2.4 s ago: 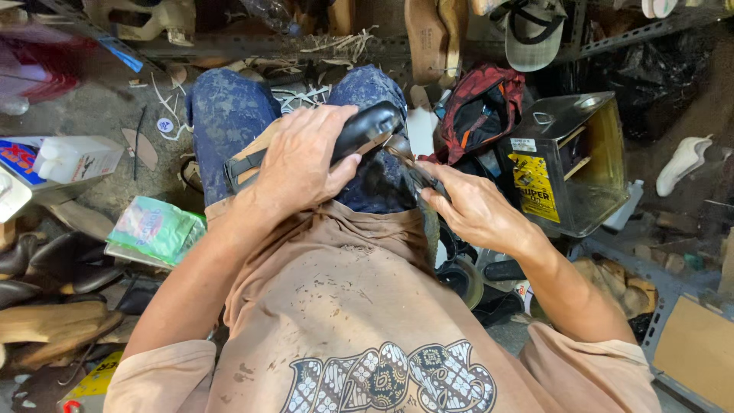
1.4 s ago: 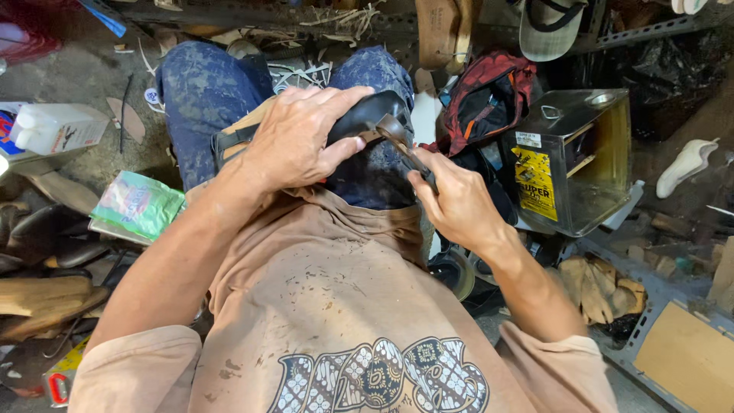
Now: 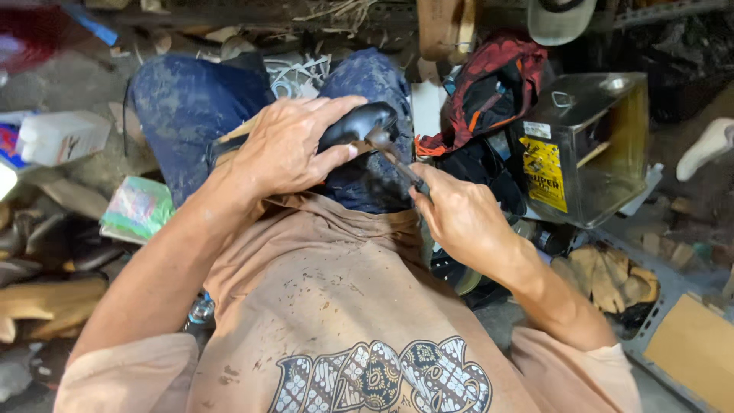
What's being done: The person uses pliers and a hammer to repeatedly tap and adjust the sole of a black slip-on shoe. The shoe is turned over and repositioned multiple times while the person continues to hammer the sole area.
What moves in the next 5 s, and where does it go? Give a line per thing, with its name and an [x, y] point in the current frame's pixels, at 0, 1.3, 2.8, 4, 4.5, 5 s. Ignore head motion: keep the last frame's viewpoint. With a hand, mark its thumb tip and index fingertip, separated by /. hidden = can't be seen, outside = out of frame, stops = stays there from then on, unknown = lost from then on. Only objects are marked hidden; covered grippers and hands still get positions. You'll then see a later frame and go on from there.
black slip-on shoe on a wooden last: [319, 135] [308, 152] [302, 147] [306, 161] [298, 157] [301, 163]
metal pincer pliers: [401, 166] [402, 175] [377, 146] [393, 175] [374, 211] [389, 177]
left hand: [353, 151]/[363, 104] [368, 158]/[357, 120] [364, 143]/[338, 132] [344, 163]/[346, 121] [337, 158]/[335, 115] [342, 163]/[340, 121]
right hand: [415, 192]/[409, 169] [408, 188]/[405, 174] [392, 181]/[385, 152] [425, 198]/[410, 170] [402, 235]/[393, 219] [418, 201]/[418, 182]

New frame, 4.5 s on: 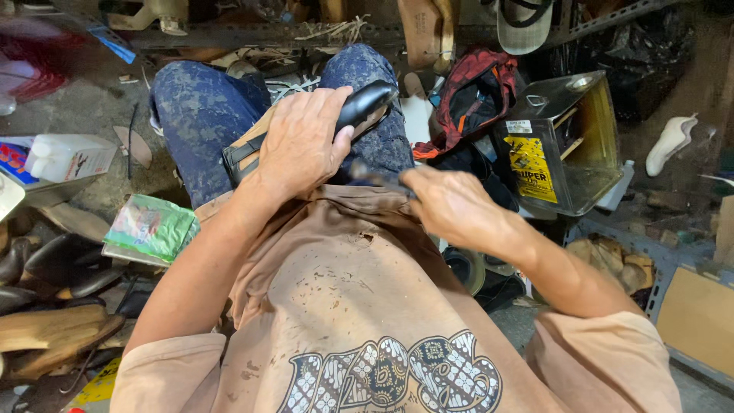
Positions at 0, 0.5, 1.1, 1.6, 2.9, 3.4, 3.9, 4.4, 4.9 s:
metal pincer pliers: [388, 181] [400, 151] [401, 152] [392, 150] [421, 128] [404, 119] [401, 154] [406, 161] [425, 119]
left hand: [352, 132]/[348, 93] [357, 136]/[354, 95] [351, 132]/[352, 95] [356, 134]/[356, 93] [355, 124]/[358, 95] [348, 119]/[349, 83] [361, 139]/[362, 103] [358, 115]/[355, 92] [359, 122]/[360, 92]
right hand: [416, 200]/[406, 188] [427, 169]/[426, 152] [420, 170]/[408, 145] [419, 174]/[414, 158] [418, 149]/[432, 151] [404, 143]/[413, 132] [404, 166]/[415, 164] [410, 176]/[418, 169] [421, 145]/[426, 147]

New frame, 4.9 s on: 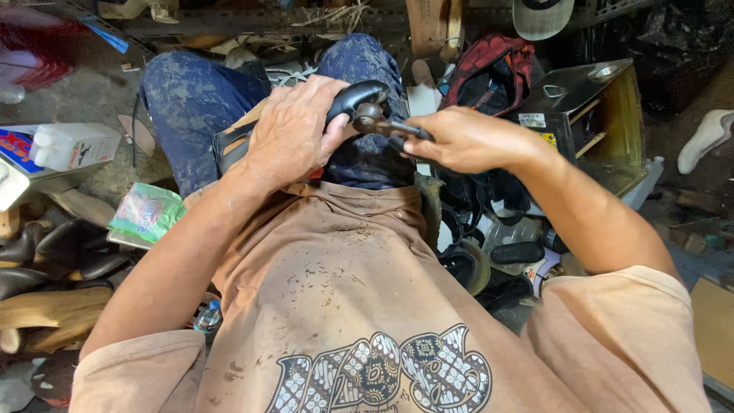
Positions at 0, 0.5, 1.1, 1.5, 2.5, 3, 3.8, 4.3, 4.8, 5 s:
black slip-on shoe on a wooden last: [307, 126] [309, 126] [309, 143] [305, 133] [318, 145] [300, 135] [300, 128] [295, 136] stops
metal pincer pliers: [395, 128] [389, 139] [388, 167] [390, 161] [386, 164] [379, 221] stops
wooden-handled hammer: hidden hidden hidden hidden hidden [428, 129] [421, 105] [390, 119] [407, 119] [413, 111]
left hand: [342, 121]/[345, 90] [342, 116]/[343, 88] [354, 136]/[349, 111] [346, 121]/[346, 99] [365, 132]/[356, 112] [360, 120]/[342, 108] [341, 137]/[338, 96] [340, 127]/[338, 87] [348, 132]/[343, 88] [347, 134]/[342, 93]
right hand: [408, 148]/[415, 149] [393, 154]/[398, 147] [391, 172]/[403, 170] [400, 176]/[409, 171] [388, 177]/[398, 177] [411, 141]/[407, 117] [406, 120]/[407, 129] [383, 116]/[384, 119] [380, 121]/[381, 109] [374, 124]/[375, 109]

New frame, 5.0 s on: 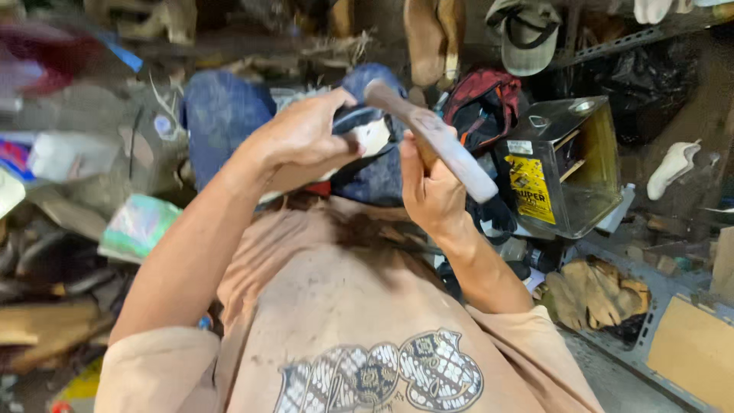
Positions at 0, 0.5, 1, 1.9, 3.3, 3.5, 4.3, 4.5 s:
black slip-on shoe on a wooden last: [318, 155] [316, 155] [305, 147] [305, 159] [310, 155] [311, 158] stops
wooden-handled hammer: [429, 138] [427, 136] [462, 150] [450, 149] [480, 149] [449, 148] [444, 137] [440, 147]
left hand: [363, 156]/[358, 118] [363, 154]/[357, 121] [378, 150]/[339, 115] [371, 150]/[343, 119] [377, 149]/[346, 120] [377, 151]/[346, 120] [378, 149]/[348, 123] [380, 161]/[352, 121]
right hand: [394, 148]/[393, 135] [396, 149]/[397, 142] [444, 159]/[438, 156] [414, 152]/[420, 148] [461, 145]/[447, 169] [422, 150]/[420, 162] [429, 145]/[431, 164] [428, 145]/[429, 179]

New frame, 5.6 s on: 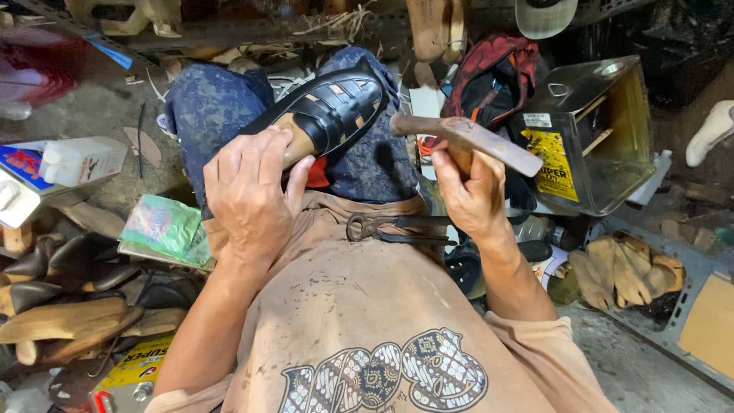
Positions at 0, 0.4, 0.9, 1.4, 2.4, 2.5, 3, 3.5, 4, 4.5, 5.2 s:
black slip-on shoe on a wooden last: [304, 124] [302, 123] [296, 130] [286, 137] [290, 140] [291, 141] [291, 142] [296, 142] [298, 152] stops
metal pincer pliers: [395, 229] [395, 229] [395, 229] [395, 229] [395, 229] [395, 229] [395, 229] [422, 210] [407, 181] [407, 179] [366, 82]
wooden-handled hammer: [461, 141] [408, 154] [483, 90] outside outside stops
left hand: [311, 157]/[287, 135] [312, 156]/[291, 135] [317, 189]/[296, 169] [284, 177]/[267, 139] [243, 134]/[298, 111] [243, 134]/[298, 110] [247, 133]/[299, 110] [254, 129]/[305, 111] [265, 141]/[311, 114] [271, 144]/[314, 116] [247, 118]/[245, 112]
right hand: [445, 144]/[436, 150] [392, 161]/[396, 157] [452, 109]/[458, 123] outside [361, 86]/[360, 57] [362, 85]/[362, 56] [380, 133]/[379, 127] [432, 204]/[427, 206] [403, 183]/[390, 186] [401, 181]/[390, 185] [349, 117]/[360, 96]

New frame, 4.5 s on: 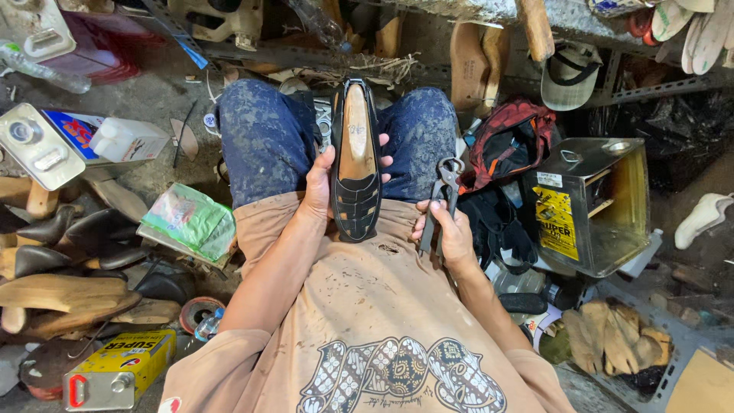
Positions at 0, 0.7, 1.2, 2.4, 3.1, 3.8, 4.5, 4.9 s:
black slip-on shoe on a wooden last: [356, 159] [373, 155] [379, 152] [355, 165] [345, 176] [347, 149] [333, 130] [332, 127]
metal pincer pliers: [440, 202] [440, 106] [446, 80] [363, 233] [366, 237] [365, 214] [350, 187] [348, 181]
left hand: [331, 148]/[371, 131] [338, 116]/[336, 111] [391, 105]/[379, 87] [324, 200]/[321, 167] [323, 215]/[323, 184] [324, 191]/[315, 160] [302, 156]/[298, 131] [301, 151]/[298, 125]
right hand: [433, 204]/[419, 207] [412, 135]/[420, 120] [405, 119]/[416, 111] [369, 255]/[359, 253] [371, 266]/[373, 261] [380, 238]/[377, 243] [361, 216]/[366, 200] [369, 210]/[367, 192]

